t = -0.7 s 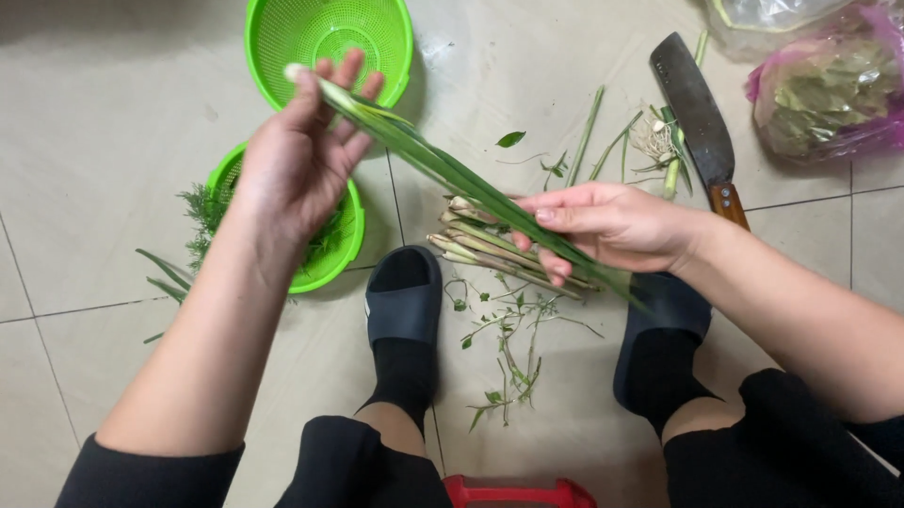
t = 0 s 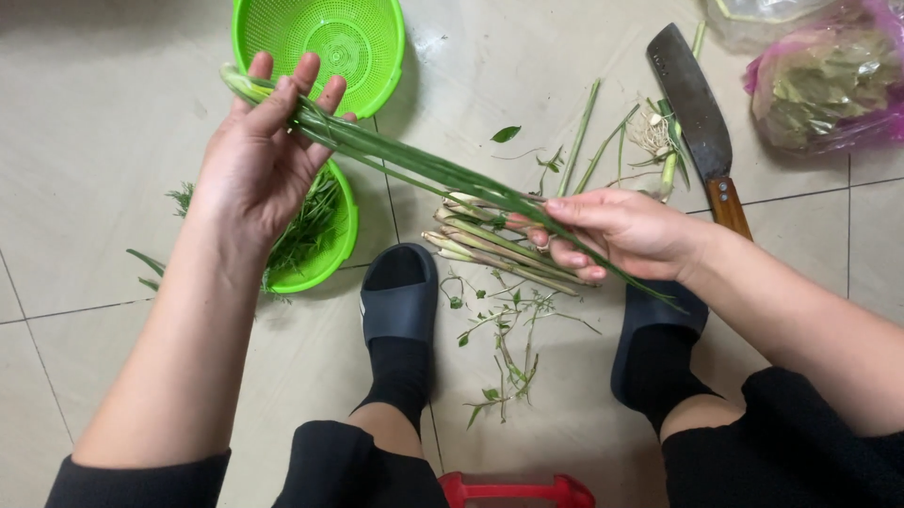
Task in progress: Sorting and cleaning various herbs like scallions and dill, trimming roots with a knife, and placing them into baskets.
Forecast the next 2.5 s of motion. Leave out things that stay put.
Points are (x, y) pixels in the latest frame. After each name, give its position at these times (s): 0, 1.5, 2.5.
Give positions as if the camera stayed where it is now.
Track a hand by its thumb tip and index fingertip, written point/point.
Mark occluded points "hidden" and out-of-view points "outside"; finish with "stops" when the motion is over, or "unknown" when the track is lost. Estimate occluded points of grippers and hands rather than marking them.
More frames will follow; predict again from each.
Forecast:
long green scallion with white bulb: (417, 159) (350, 151) (137, 243)
left hand: (293, 87)/(268, 61) (235, 74)/(203, 55) (180, 218)/(210, 186)
right hand: (549, 212)/(509, 228) (578, 239)/(558, 242) (647, 177)/(643, 176)

